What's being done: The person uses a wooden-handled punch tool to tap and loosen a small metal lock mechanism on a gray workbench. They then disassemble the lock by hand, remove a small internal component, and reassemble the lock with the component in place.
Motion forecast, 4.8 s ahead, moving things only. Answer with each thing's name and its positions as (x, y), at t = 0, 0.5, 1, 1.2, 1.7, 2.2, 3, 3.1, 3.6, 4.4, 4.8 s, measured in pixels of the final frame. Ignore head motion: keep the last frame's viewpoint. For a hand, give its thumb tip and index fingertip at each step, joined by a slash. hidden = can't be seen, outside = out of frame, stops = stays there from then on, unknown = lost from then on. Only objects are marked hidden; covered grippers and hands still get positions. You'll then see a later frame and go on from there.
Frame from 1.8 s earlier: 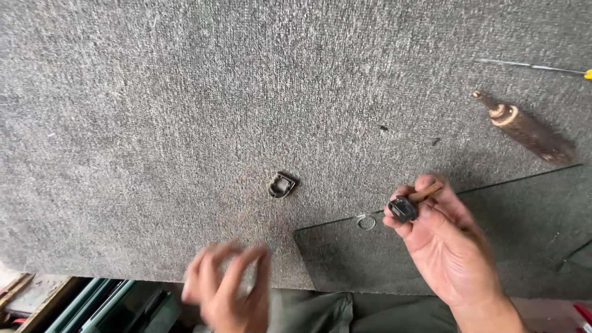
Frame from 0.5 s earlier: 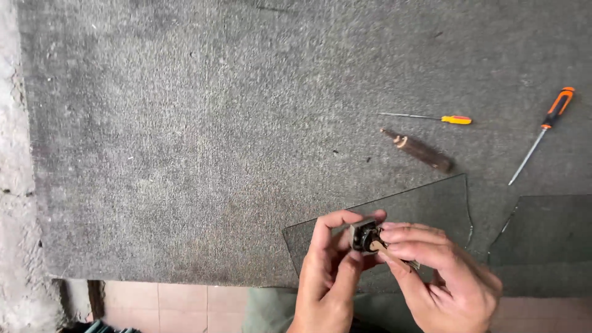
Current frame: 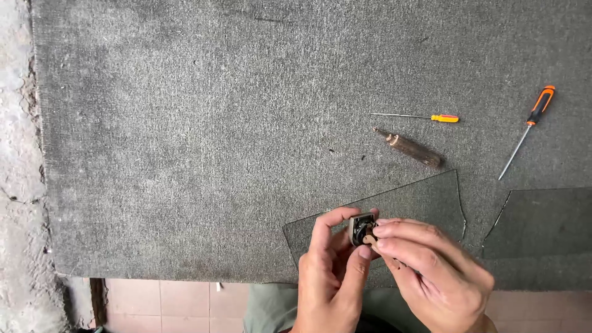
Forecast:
black lock body with rusty lever: (366, 235) (364, 254) (365, 292) (374, 293) (370, 297) (365, 282) (374, 307) (382, 309) (387, 274) (332, 224) (373, 245)
D-shaped metal lock housing: (358, 228) (360, 237) (371, 270) (382, 271) (375, 275) (376, 271) (394, 288) (398, 287) (391, 254) (321, 220) (353, 255)
left hand: (367, 244)/(361, 212) (358, 257)/(359, 228) (359, 288)/(363, 261) (358, 286)/(371, 259) (355, 275)/(358, 270) (348, 261)/(361, 252) (352, 273)/(370, 271) (361, 282)/(379, 272) (369, 261)/(365, 260) (321, 237)/(310, 224) (370, 281)/(351, 224)
right hand: (376, 244)/(377, 242) (379, 259)/(376, 248) (385, 283)/(383, 252) (393, 291)/(384, 258) (386, 283)/(376, 271) (378, 295)/(378, 252) (402, 299)/(405, 279) (407, 300)/(410, 275) (398, 269)/(385, 256) (365, 158)/(368, 159) (429, 192)/(425, 199)

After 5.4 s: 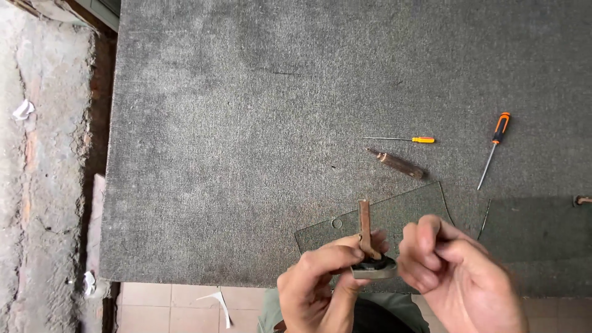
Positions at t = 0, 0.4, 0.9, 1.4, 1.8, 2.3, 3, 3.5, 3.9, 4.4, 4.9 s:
black lock body with rusty lever: (370, 252) (396, 286) (341, 235) (357, 270) (348, 281) (328, 309) outside outside outside stops
D-shaped metal lock housing: (374, 272) (401, 311) (333, 245) (344, 269) (344, 277) (325, 305) outside outside outside stops
left hand: (363, 272)/(359, 258) (391, 310)/(385, 301) (341, 253)/(331, 230) (343, 288)/(353, 246) (332, 294)/(346, 255) (314, 319)/(324, 291) outside outside/(432, 330) outside/(438, 326) outside/(439, 314) outside/(444, 315)
right hand: (434, 255)/(431, 255) (416, 303)/(415, 282) (396, 277)/(381, 267) (391, 285)/(376, 286) (416, 271)/(401, 247) (410, 278)/(386, 253) outside outside outside outside outside

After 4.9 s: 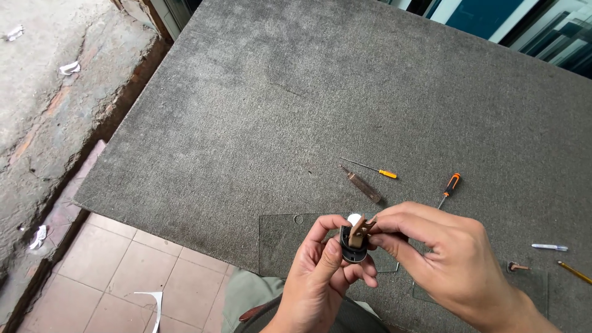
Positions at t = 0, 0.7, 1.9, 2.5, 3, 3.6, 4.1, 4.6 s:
black lock body with rusty lever: (355, 240) (357, 239) (264, 218) (312, 202) (324, 228) (327, 226) (328, 224) (331, 228)
D-shaped metal lock housing: (351, 246) (348, 243) (265, 220) (309, 208) (318, 231) (321, 230) (322, 227) (326, 232)
wooden-handled tool: (364, 188) (364, 188) (362, 189) (455, 157) (453, 170) (454, 176) (434, 170) (418, 183)
left hand: (338, 241)/(348, 228) (341, 243)/(347, 227) (257, 223)/(257, 208) (295, 199)/(313, 192) (303, 221)/(329, 213) (304, 218)/(331, 211) (309, 217)/(333, 210) (314, 223)/(334, 211)
right hand: (376, 239)/(370, 233) (372, 242)/(367, 236) (366, 202)/(370, 188) (512, 143)/(492, 120) (512, 166)/(477, 127) (509, 175)/(481, 138) (459, 175)/(452, 125) (414, 188)/(429, 165)

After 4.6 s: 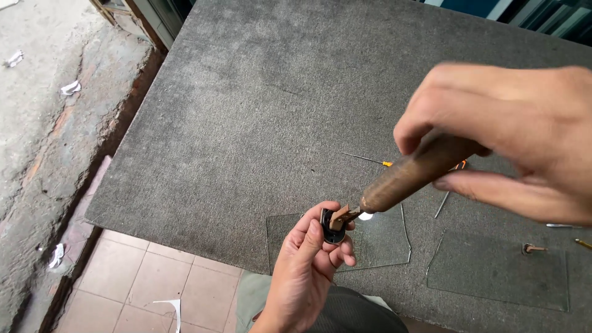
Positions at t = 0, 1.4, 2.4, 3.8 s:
black lock body with rusty lever: (336, 224) (323, 212) (209, 249) (265, 197)
D-shaped metal lock housing: (330, 228) (319, 217) hidden (265, 200)
wooden-handled tool: (418, 171) (374, 151) (355, 183) (341, 174)
left hand: (317, 221)/(337, 206) (306, 210)/(328, 198) (195, 253)/(199, 244) (257, 202)/(261, 190)
right hand: (415, 177)/(428, 151) (383, 167)/(370, 134) (361, 184)/(352, 176) (316, 168)/(311, 172)

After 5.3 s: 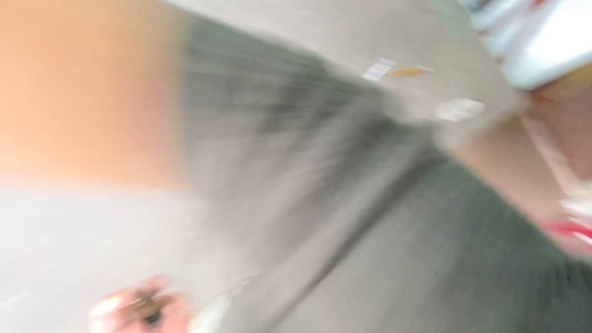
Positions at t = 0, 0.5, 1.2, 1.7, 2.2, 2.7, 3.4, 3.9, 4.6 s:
black lock body with rusty lever: hidden (283, 249) (282, 260) (278, 263) (270, 260) (265, 254) (268, 237) (280, 237) (287, 249)
D-shaped metal lock housing: hidden (277, 258) (273, 273) (270, 277) (265, 271) (259, 262) (264, 244) (273, 243) (280, 254)
wooden-handled tool: (315, 172) (315, 172) (315, 172) (315, 172) (315, 172) (315, 172) (324, 180) (360, 81) (330, 202)
right hand: (57, 109)/(60, 98) (277, 249)/(274, 247) (297, 265)/(285, 260) (294, 274)/(287, 263) (284, 276)/(273, 265) (308, 224)/(286, 210) (319, 171)/(316, 160) (377, 62)/(361, 46) (353, 218)/(347, 140)

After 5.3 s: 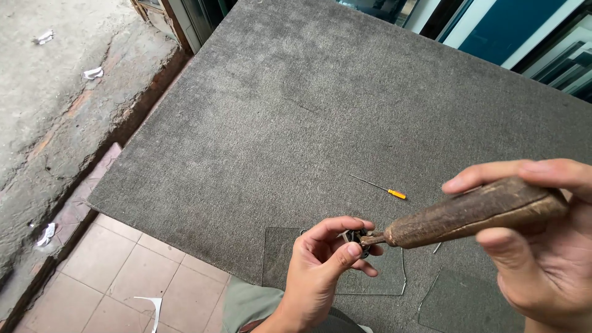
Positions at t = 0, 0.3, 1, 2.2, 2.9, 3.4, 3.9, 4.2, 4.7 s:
black lock body with rusty lever: (361, 242) (355, 242) (351, 247) (350, 249) (345, 246) (342, 246) (338, 243) (259, 213) (80, 266)
D-shaped metal lock housing: (352, 241) (347, 241) (343, 246) (342, 250) (336, 247) (334, 247) (330, 242) (252, 217) (75, 272)
wooden-handled tool: (472, 215) (475, 242) (457, 252) (448, 241) (431, 221) (416, 218) (402, 226) (413, 218) (196, 299)
left hand: (359, 245)/(364, 227) (354, 246)/(361, 227) (352, 255)/(356, 234) (349, 257)/(352, 234) (342, 252)/(348, 229) (338, 250)/(345, 229) (330, 243)/(339, 226) (257, 222)/(256, 212) (65, 286)/(68, 264)
right hand: (492, 236)/(524, 175) (470, 272)/(502, 214) (457, 284)/(437, 226) (449, 258)/(447, 219) (443, 258)/(419, 192) (421, 236)/(406, 199) (411, 241)/(390, 210) (407, 234)/(397, 193) (180, 314)/(171, 299)

